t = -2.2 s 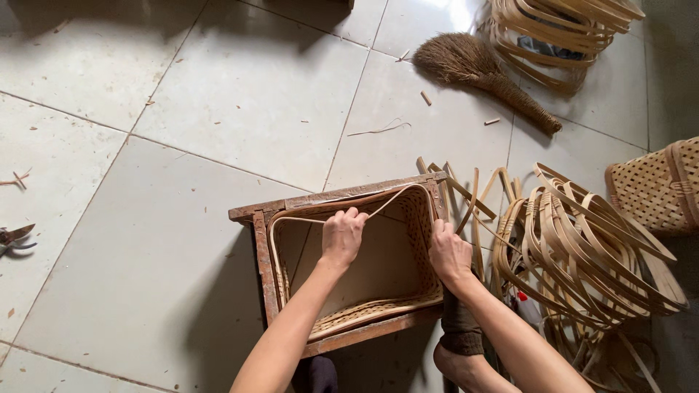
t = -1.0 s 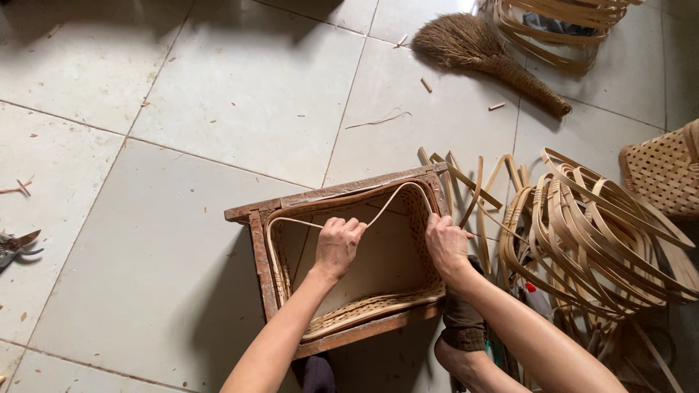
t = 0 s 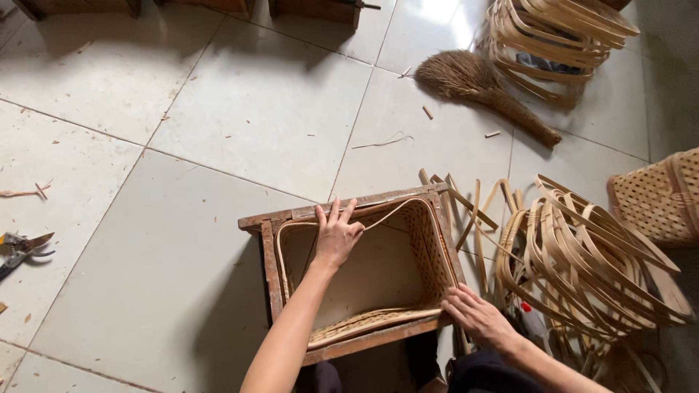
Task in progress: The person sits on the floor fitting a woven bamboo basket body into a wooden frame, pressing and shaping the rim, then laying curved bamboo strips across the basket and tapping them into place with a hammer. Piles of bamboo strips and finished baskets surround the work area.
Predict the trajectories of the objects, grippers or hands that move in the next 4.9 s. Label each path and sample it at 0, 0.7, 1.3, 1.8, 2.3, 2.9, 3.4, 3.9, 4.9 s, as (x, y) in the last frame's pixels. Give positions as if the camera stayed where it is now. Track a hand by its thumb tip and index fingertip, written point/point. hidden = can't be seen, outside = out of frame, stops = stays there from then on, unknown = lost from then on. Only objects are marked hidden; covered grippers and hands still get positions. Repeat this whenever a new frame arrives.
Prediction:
rectangular wooden frame: (360, 271) (363, 285) (359, 285) (361, 283) (360, 280) (361, 279) (358, 286) (367, 280) (359, 288)
woven bamboo basket body with rim: (366, 271) (363, 283) (361, 282) (363, 281) (362, 278) (363, 275) (360, 285) (368, 279) (361, 286)
left hand: (361, 233)/(359, 232) (379, 237)/(351, 208) (378, 233)/(353, 212) (378, 230)/(355, 204) (269, 261)/(256, 261) (282, 263)/(265, 251) (371, 351)/(379, 318) (377, 348)/(385, 322) (371, 348)/(377, 330)
right hand: (458, 313)/(440, 294) (356, 354)/(360, 342) (345, 339)/(354, 331) (346, 323)/(346, 314) (338, 233)/(339, 228) (351, 244)/(351, 230) (308, 288)/(309, 287) (277, 289)/(287, 292) (276, 293)/(282, 295)

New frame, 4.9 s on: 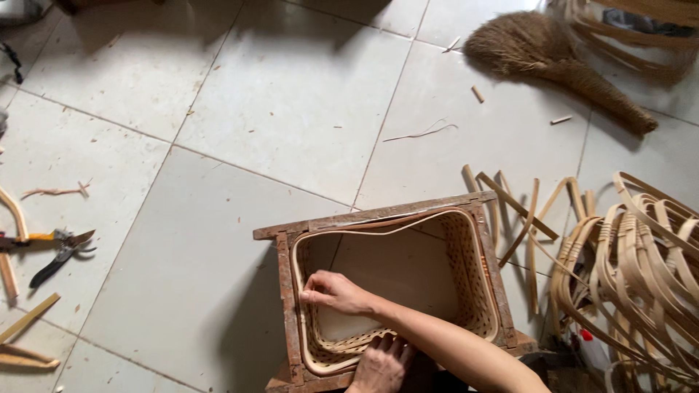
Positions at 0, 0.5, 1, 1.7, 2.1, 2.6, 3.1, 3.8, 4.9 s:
rectangular wooden frame: (391, 293) (385, 291) (361, 251) (340, 246) (333, 255) (320, 246) (360, 256) (365, 265) (350, 257)
woven bamboo basket body with rim: (393, 290) (387, 291) (361, 248) (338, 244) (335, 253) (321, 244) (364, 254) (369, 264) (353, 258)
dark-bladed knife: hidden hidden (496, 336) (496, 336) (496, 336) (495, 337) (526, 319) (510, 321) (530, 369)
short orange-brown bamboo strip: (526, 226) (526, 226) (526, 226) (526, 226) (520, 259) (525, 199) stops
left hand: (403, 356)/(411, 337) (389, 355)/(401, 338) (355, 337)/(370, 293) (376, 338)/(384, 329) (371, 354)/(378, 320) (358, 331)/(373, 315) (440, 335)/(437, 301) (469, 234)/(450, 227) (427, 349)/(424, 324)
right hand: (302, 296)/(309, 296) (291, 306)/(305, 302) outside (547, 271)/(546, 246) (548, 277)/(544, 267) (469, 315)/(486, 308) (490, 272)/(487, 276) (473, 261)/(478, 268) (491, 311)/(498, 314)

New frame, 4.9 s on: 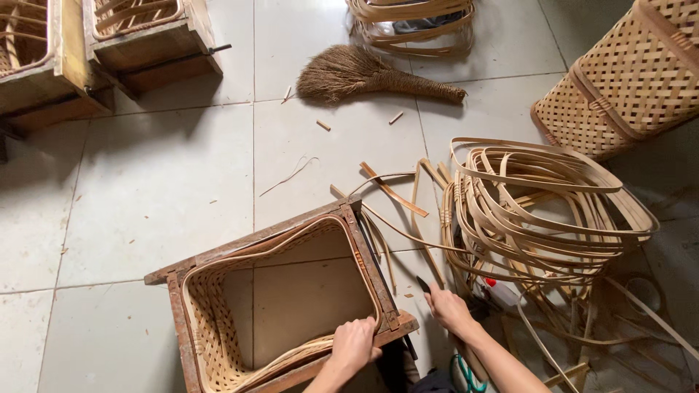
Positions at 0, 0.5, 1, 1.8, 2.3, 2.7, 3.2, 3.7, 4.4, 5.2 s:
rectangular wooden frame: (278, 303) (260, 302) (295, 326) (278, 355) stops
woven bamboo basket body with rim: (280, 303) (258, 299) (296, 326) (278, 354) stops
dark-bladed knife: (450, 325) (413, 315) stops
long olive-tan bamboo strip: hidden hidden (387, 212) (293, 288) (299, 304) (299, 299) (304, 305) (309, 306) (307, 313) (298, 317)
long bent pale bamboo strip: (409, 194) (409, 194) (409, 194) (409, 194) (409, 194) (409, 194) (409, 194) (409, 194) (412, 206) (330, 309)
left hand: (380, 353)/(367, 331) (338, 362)/(334, 346) outside/(353, 376) (357, 317)/(358, 306) (356, 324)/(358, 307) (343, 317)/(348, 312) (337, 315)/(338, 316) (343, 311)/(345, 313) (347, 324)/(354, 336) (358, 351)/(327, 326)
right hand: (422, 290)/(430, 289) (440, 229)/(438, 222) (425, 225)/(421, 219) (233, 270)/(231, 257) (244, 278)/(260, 275) (264, 276)/(256, 266) (276, 291)/(266, 277) (276, 292)/(266, 278) (406, 211)/(413, 214) (288, 271)/(286, 261)

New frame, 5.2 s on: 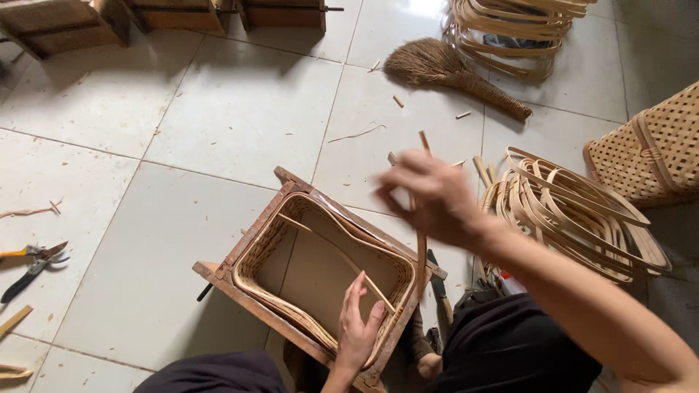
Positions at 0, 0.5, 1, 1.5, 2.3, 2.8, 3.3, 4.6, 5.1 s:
rectangular wooden frame: (322, 282) (322, 282) (322, 282) (322, 282) (322, 282) (332, 268) (325, 222) (333, 263) (331, 274)
woven bamboo basket body with rim: (324, 279) (324, 279) (324, 279) (324, 279) (324, 279) (332, 267) (325, 221) (335, 258) (334, 268)
long olive-tan bamboo strip: (343, 255) hidden hidden hidden (333, 208) stops
long bent pale bamboo strip: (422, 224) (327, 253) (321, 269) (331, 268) (331, 267) (335, 227) stops
short orange-brown bamboo strip: (427, 168) (427, 168) (427, 168) (427, 168) (427, 168) (427, 168) (427, 168) (438, 181) (425, 247)
left hand: (381, 303)/(359, 275) (375, 295)/(377, 286) (376, 307)/(373, 293) (368, 299)/(372, 291) (365, 286)/(352, 275) (339, 305)/(351, 262) unknown
right hand: (383, 196)/(383, 188) (283, 219)/(290, 216) (273, 236)/(285, 234) (291, 238)/(291, 227) (300, 246)/(290, 234) (365, 364)/(355, 333) (399, 296)/(377, 271) (454, 206)/(455, 209) (447, 198)/(439, 197)

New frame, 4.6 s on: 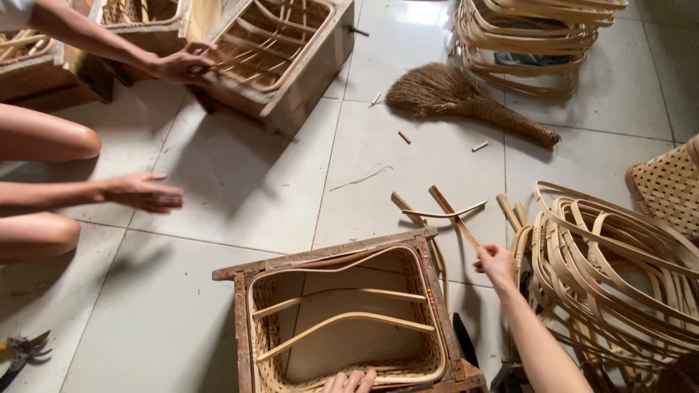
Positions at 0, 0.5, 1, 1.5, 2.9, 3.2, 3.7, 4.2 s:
rectangular wooden frame: (344, 322) (343, 335) (345, 335) (345, 337) (353, 338) (355, 333) stops
short orange-brown bamboo strip: (457, 221) (452, 333) (409, 327) (415, 328) (391, 316) stops
curved pale bamboo strip: (434, 240) (434, 240) (434, 240) (434, 240) (444, 237) (515, 263) (371, 327) (383, 326)
left hand: (370, 383)/(372, 368) outside/(374, 382) outside (358, 274)/(355, 259) outside/(356, 390) outside/(360, 392) outside (349, 279)/(347, 262)
right hand: (476, 243)/(478, 244) (471, 252)/(462, 249) (393, 261)/(390, 268) (394, 265)/(400, 270) (478, 284)/(481, 284) (556, 238)/(552, 237) (374, 262)/(368, 269) (375, 268)/(380, 265)

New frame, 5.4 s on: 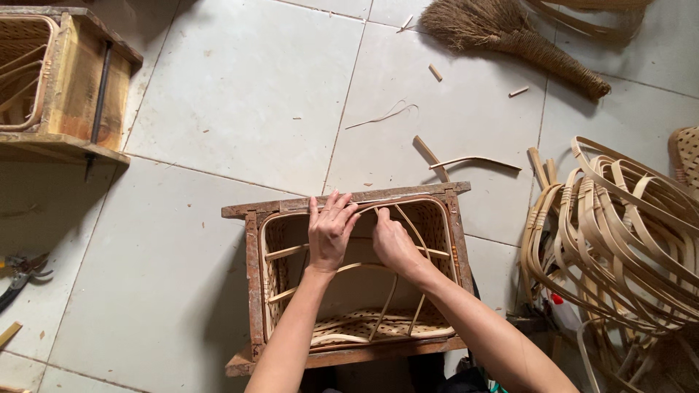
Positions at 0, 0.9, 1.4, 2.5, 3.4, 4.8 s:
rectangular wooden frame: (358, 278) (358, 278) (358, 278) (369, 266) (357, 280) (376, 272)
woven bamboo basket body with rim: (359, 275) (361, 275) (360, 277) (369, 265) (359, 281) (376, 270)
short bent bamboo strip: (474, 158) (474, 158) (474, 158) (474, 158) (474, 158) (377, 273)
left hand: (356, 216)/(355, 206) (345, 217)/(343, 208) (346, 216)/(345, 208) (336, 362)/(335, 323) (345, 351)/(331, 322) (359, 364)/(352, 340)
right hand: (381, 227)/(383, 224) (359, 217)/(353, 187) (358, 213)/(354, 188) (362, 352)/(347, 323) (495, 176)/(508, 154) (359, 218)/(360, 222)

